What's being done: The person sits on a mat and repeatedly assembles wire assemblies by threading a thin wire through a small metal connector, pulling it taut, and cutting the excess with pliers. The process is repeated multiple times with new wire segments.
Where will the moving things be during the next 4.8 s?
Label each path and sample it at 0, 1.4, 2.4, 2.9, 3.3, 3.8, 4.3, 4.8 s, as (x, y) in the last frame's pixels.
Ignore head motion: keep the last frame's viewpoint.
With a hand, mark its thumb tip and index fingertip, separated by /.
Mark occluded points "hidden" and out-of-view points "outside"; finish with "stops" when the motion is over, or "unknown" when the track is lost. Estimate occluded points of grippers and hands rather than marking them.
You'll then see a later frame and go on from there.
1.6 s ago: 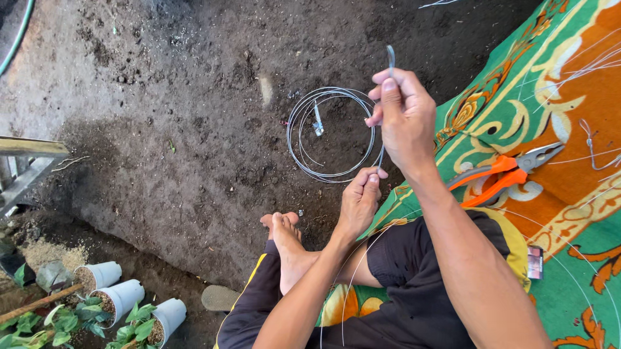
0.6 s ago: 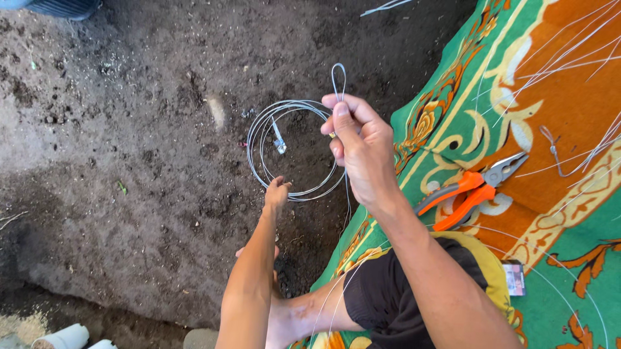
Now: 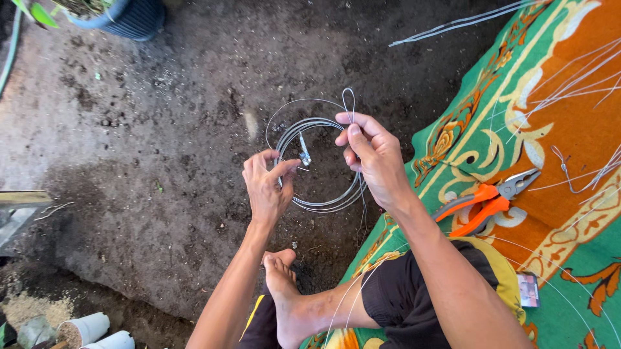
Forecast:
looped wire bundle: (356, 155) (333, 161) (328, 166) (322, 169) (320, 175) (321, 169) (314, 177) (314, 180)
coil of thin wire: (320, 163) (334, 176) (327, 177) (326, 187) (317, 182) (314, 186) (310, 194) (315, 188)
left hand: (293, 168)/(297, 159) (312, 141)/(308, 137) (280, 144)/(283, 131) (287, 162)/(280, 156) (279, 148)/(285, 148) (310, 188)/(311, 181) (299, 197)/(294, 177) (300, 177)/(290, 180)
right hand: (351, 127)/(339, 120) (322, 150)/(307, 151) (319, 161)/(311, 168) (313, 173)/(308, 178) (314, 179)/(307, 187) (315, 166)/(313, 169) (308, 186)/(305, 193) (306, 189)/(306, 188)

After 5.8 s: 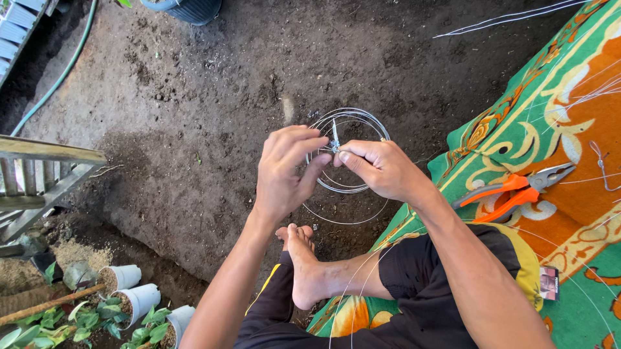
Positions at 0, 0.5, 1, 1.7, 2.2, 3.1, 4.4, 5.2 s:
left hand: (326, 157)/(321, 140) (330, 161)/(328, 157) (334, 157)/(328, 164) (334, 160)/(336, 139) (343, 153)/(333, 146) (333, 145)/(332, 156) (325, 150)/(333, 138) (339, 149)/(334, 144)

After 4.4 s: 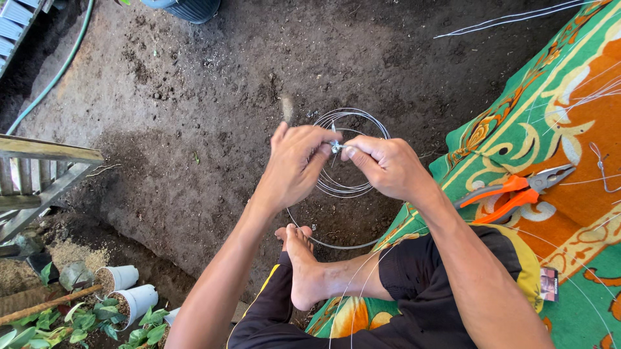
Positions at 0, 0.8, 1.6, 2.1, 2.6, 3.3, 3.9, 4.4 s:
left hand: (325, 150)/(333, 139) (339, 149)/(334, 144) (333, 152)/(336, 137) (336, 157)/(331, 155) (339, 148)/(334, 164) (337, 154)/(339, 139) (338, 141)/(340, 147) (339, 138)/(339, 149)

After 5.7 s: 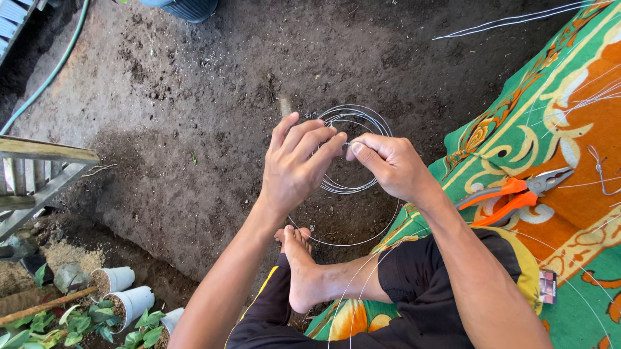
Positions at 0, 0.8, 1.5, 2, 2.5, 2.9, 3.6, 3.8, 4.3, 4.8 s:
left hand: (332, 151)/(342, 135) (338, 142)/(341, 143) (338, 138)/(337, 151) (329, 146)/(340, 132) (323, 139)/(324, 123) (325, 133)/(323, 123) (347, 142)/(350, 141) (334, 138)/(338, 140) (345, 148)/(337, 142) (344, 145)/(338, 154)

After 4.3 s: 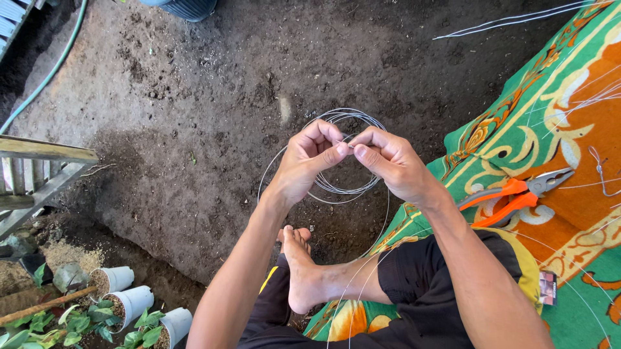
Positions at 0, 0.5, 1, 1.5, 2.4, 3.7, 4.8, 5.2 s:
looped wire bundle: (351, 146) (349, 143) (347, 146) (347, 149) (345, 146) (323, 162) (403, 128) (390, 138)
coil of thin wire: (345, 153) (341, 154) (343, 153) (346, 153) (352, 153) (349, 161) (321, 168) (321, 168)
left hand: (344, 148)/(336, 142) (343, 145)/(337, 154) (334, 148)/(343, 132) (342, 152)/(338, 147) (339, 151)/(338, 141) (305, 167)/(301, 167) (379, 183)/(386, 160) (359, 196)/(371, 181)
right hand: (359, 151)/(350, 154) (353, 146)/(350, 148) (356, 150)/(348, 154) (352, 154)/(350, 159) (352, 148)/(351, 148) (332, 166)/(322, 162) (402, 121)/(393, 104) (421, 106)/(400, 94)

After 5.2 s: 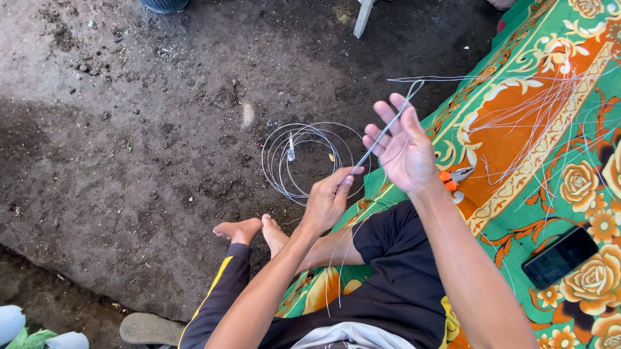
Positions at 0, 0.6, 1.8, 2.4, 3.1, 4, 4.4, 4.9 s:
looped wire bundle: (382, 134) (435, 127) (394, 132) (384, 140) (377, 148) (387, 143) (400, 138) (415, 132)
left hand: (351, 177)/(359, 168) (363, 185)/(369, 179) (337, 176)/(341, 172) (238, 317)/(210, 268) (196, 292)/(222, 299) (134, 222)/(171, 202) (363, 211)/(362, 200) (431, 210)/(422, 185)
right hand: (409, 113)/(394, 104) (492, 80)/(486, 87) (363, 153)/(356, 148) (381, 139)/(378, 140) (384, 145)/(381, 150) (383, 140)/(379, 137) (395, 135)/(389, 125) (402, 135)/(396, 124)

